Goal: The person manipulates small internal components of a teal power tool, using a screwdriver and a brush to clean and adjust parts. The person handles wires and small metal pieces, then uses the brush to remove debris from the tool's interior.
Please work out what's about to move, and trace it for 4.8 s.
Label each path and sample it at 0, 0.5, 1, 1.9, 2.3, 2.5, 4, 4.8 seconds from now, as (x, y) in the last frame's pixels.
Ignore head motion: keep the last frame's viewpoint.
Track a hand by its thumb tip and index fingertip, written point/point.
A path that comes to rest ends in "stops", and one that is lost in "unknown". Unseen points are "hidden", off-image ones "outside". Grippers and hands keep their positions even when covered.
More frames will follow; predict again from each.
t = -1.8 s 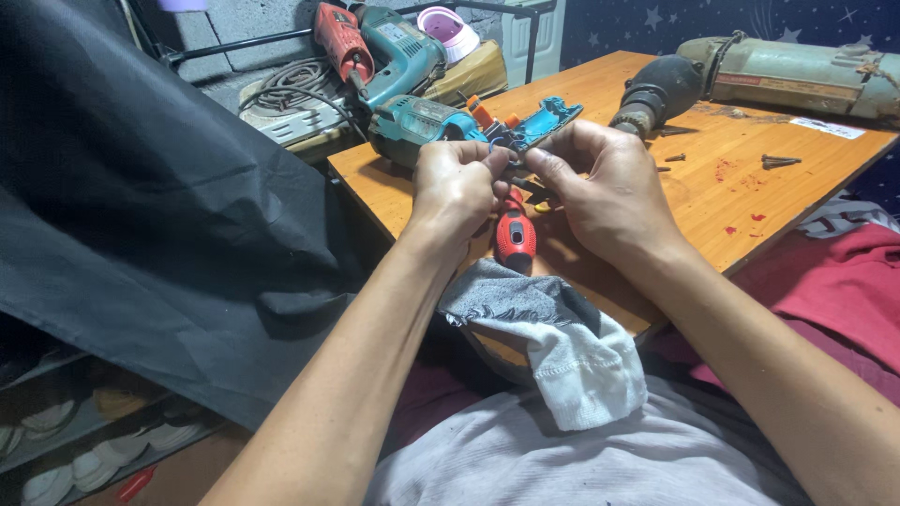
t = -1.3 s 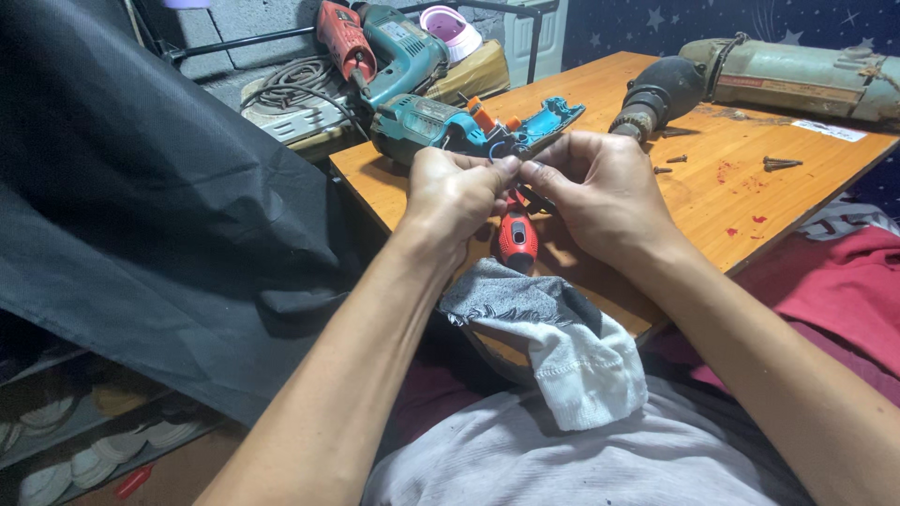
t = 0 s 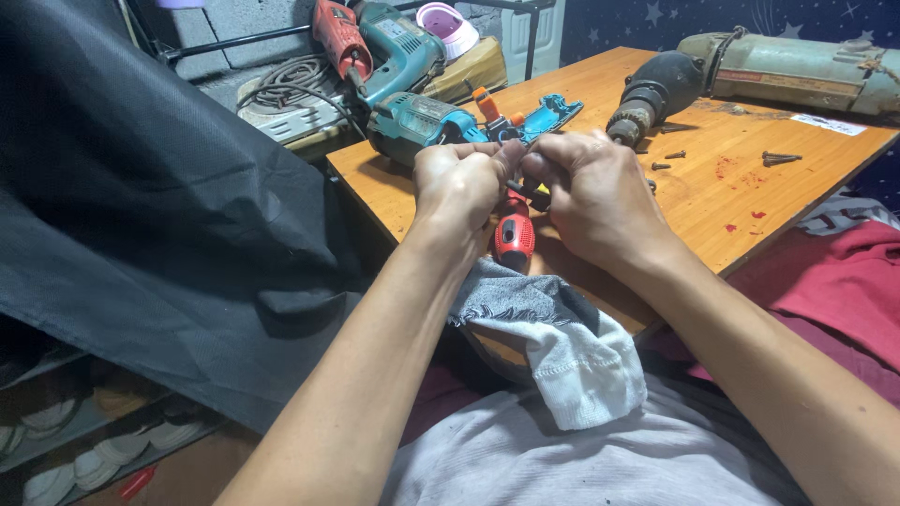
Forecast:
left hand: (519, 145)/(520, 153) (515, 129)/(521, 147) (517, 142)/(518, 163) (526, 147)/(528, 172) (518, 142)/(512, 169) (515, 145)/(507, 170) (523, 140)/(528, 164) (523, 148)/(525, 166)
right hand: (535, 167)/(532, 160) (523, 169)/(537, 156) (523, 155)/(530, 145) (542, 152)/(537, 161) (533, 153)/(530, 148) (531, 171)/(523, 156) (536, 164)/(553, 155) (530, 155)/(514, 168)

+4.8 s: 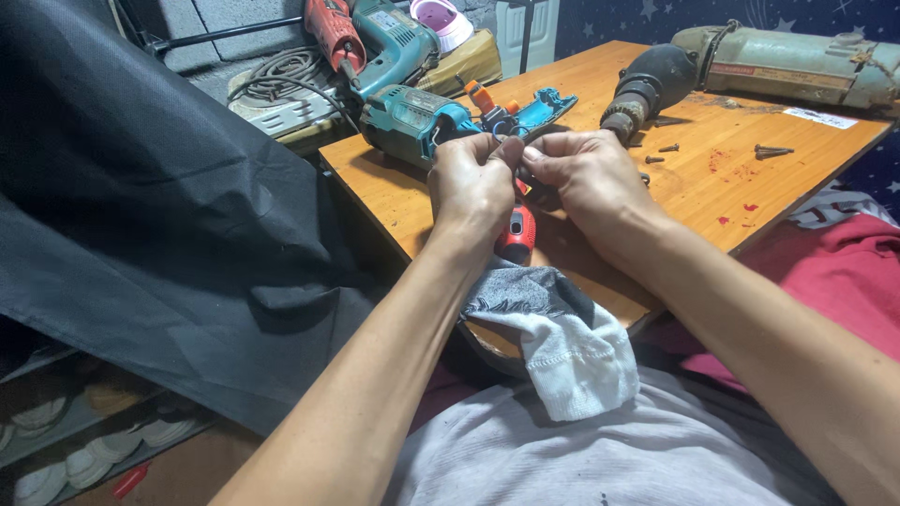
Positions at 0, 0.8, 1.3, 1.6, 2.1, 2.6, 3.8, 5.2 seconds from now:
black and orange trigger switch with wires: (495, 117) (495, 118) (492, 126) (491, 127) (490, 131) (493, 123) (492, 127) (492, 141)
left hand: (518, 141)/(519, 160) (515, 133)/(515, 156) (492, 143)/(509, 145) (495, 148)/(510, 145) (490, 166)/(485, 155) (548, 179)/(510, 143) (521, 176)/(509, 157) (484, 130)/(474, 136)
right hand: (524, 148)/(508, 161) (551, 122)/(534, 154) (540, 152)/(532, 184) (546, 153)/(547, 186) (547, 150)/(541, 168) (538, 155)/(526, 155) (535, 141)/(529, 149) (518, 151)/(514, 136)

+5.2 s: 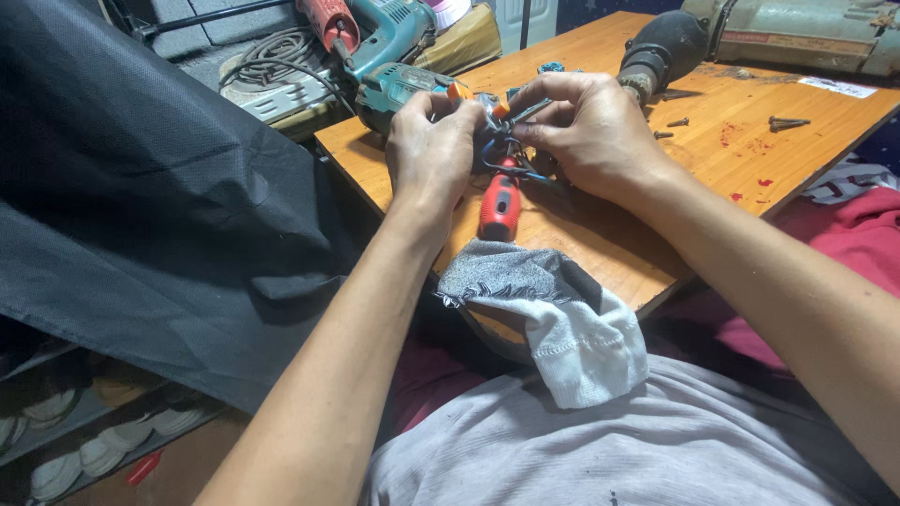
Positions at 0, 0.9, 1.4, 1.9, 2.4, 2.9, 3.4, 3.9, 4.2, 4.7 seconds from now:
teal drill with opened housing: (408, 89) (408, 89) (408, 89) (408, 89) (408, 89) (408, 89) (438, 106) stops
black and orange trigger switch with wires: (487, 119) (486, 122) (511, 104) (525, 106) (521, 104) (527, 102) stops
left hand: (478, 108)/(468, 114) (488, 112)/(471, 111) (479, 108)/(475, 94) (491, 121)/(480, 99) (490, 120)/(485, 113) (466, 115)/(455, 106) (447, 107)/(428, 93) (427, 131)/(413, 107) (429, 139)/(411, 119) (430, 138)/(418, 130)
right hand: (515, 130)/(510, 113) (511, 115)/(516, 112) (526, 98)/(522, 90) (553, 92)/(547, 99) (552, 89)/(555, 99) (554, 84)/(550, 115) (552, 77)/(569, 86) (503, 154)/(522, 79) (519, 127)/(544, 80) (514, 126)/(529, 87)

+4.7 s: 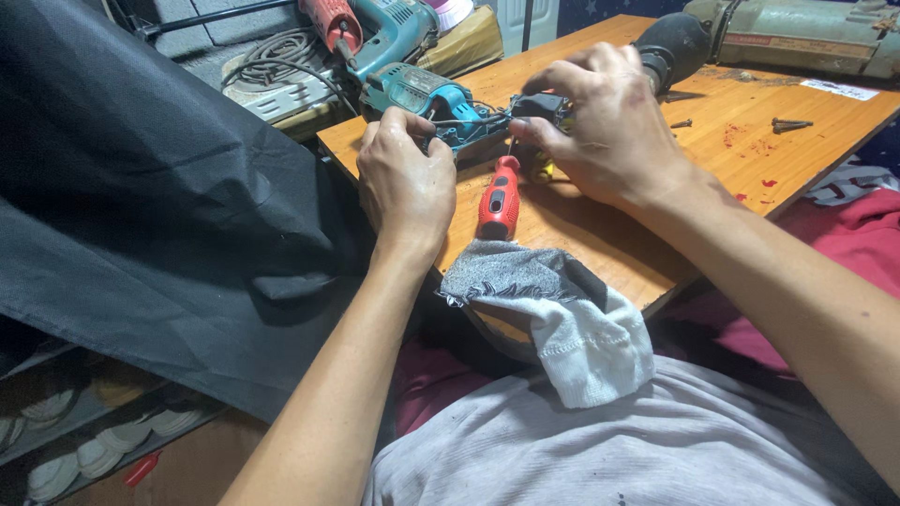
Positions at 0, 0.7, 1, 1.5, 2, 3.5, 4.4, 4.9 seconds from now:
teal drill with opened housing: (440, 104) (436, 105) (438, 105) (441, 93) (441, 93) (441, 93) (489, 92) (482, 87)
black and orange trigger switch with wires: (540, 108) (542, 105) (542, 104) (544, 101) (544, 101) (544, 101) (473, 73) (452, 84)
yellow brush: (544, 169) (544, 169) (544, 169) (544, 169) (544, 169) (550, 169) (616, 115) (589, 58)
left hand: (434, 141)/(423, 133) (435, 142)/(425, 134) (435, 143)/(421, 134) (464, 138)/(462, 133) (476, 139)/(433, 105) (423, 95)/(409, 83) (451, 79)/(446, 62) (430, 102)/(431, 101)
right hand: (519, 129)/(535, 90) (482, 108)/(494, 98) (493, 114)/(498, 104) (607, 98)/(606, 95) (594, 171)/(619, 140) (549, 152)/(598, 168) (657, 83)/(636, 93) (690, 9)/(659, 45)

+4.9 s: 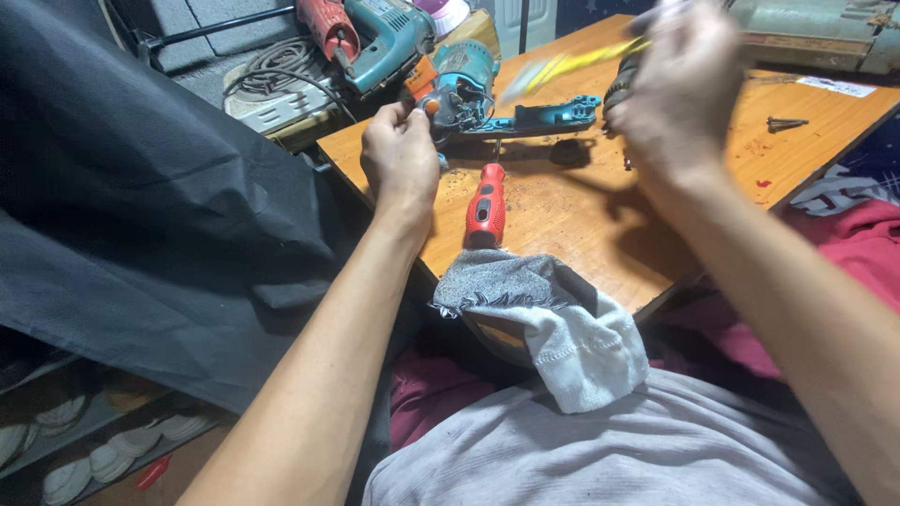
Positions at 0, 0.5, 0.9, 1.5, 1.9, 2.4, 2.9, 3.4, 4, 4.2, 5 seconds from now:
teal drill with opened housing: (470, 96) (463, 83) (464, 86) (470, 77) (467, 72) (466, 67) (468, 73) (472, 70) (470, 73) (473, 74) (467, 88)
black and orange trigger switch with wires: (430, 98) (424, 87) (432, 92) (435, 77) (436, 74) (438, 70) (439, 74) (441, 73) (438, 78) (441, 79) (429, 90)
yellow brush: (574, 65) (555, 37) (534, 75) (547, 43) (533, 34) (503, 63) (524, 48) (536, 56) (535, 52) (521, 69) (528, 76)
left hand: (420, 111)/(422, 109) (419, 106)/(430, 105) (423, 109)/(435, 114) (425, 110)/(437, 122) (423, 109)/(439, 123) (424, 107)/(442, 125) (425, 109)/(441, 123) (423, 109)/(441, 123) (425, 109)/(440, 121) (426, 111)/(441, 126) (426, 117)/(426, 131)
right hand: (672, 14)/(643, 50) (564, 3)/(553, 28) (553, 49)/(536, 74) (560, 20)/(556, 29) (555, 22)/(542, 21) (525, 55)/(522, 52) (546, 37)/(536, 35) (565, 17)/(552, 43) (558, 15)/(546, 37) (546, 35)/(537, 45) (569, 19)/(552, 47)

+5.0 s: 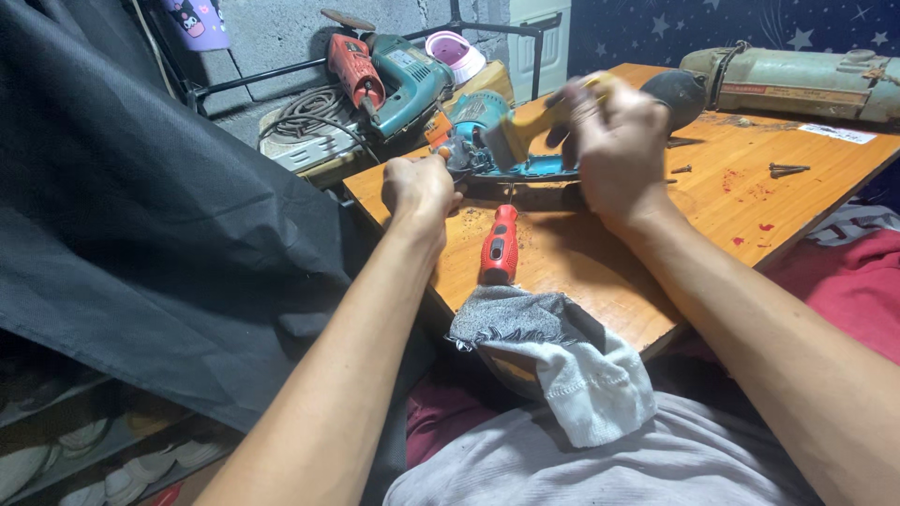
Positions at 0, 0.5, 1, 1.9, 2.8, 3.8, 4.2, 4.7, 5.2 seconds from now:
teal drill with opened housing: (478, 134) (481, 134) (480, 121) (479, 125) (479, 124) (488, 115) stops
yellow brush: (534, 125) (560, 107) (514, 121) (489, 125) (509, 113) (513, 113) (515, 124) (518, 114) (516, 138)
left hand: (439, 157)/(439, 169) (425, 159)/(435, 175) (423, 156)/(435, 171) (425, 155)/(436, 170) (423, 156)/(436, 170) (429, 144)/(439, 148) stops
right hand: (572, 77)/(557, 99) (589, 62)/(585, 93) (542, 90)/(530, 102) (514, 127)/(509, 116) (527, 102)/(523, 104) (553, 79)/(532, 103) (560, 76)/(538, 106) (558, 71)/(537, 98) (555, 80)/(536, 117)

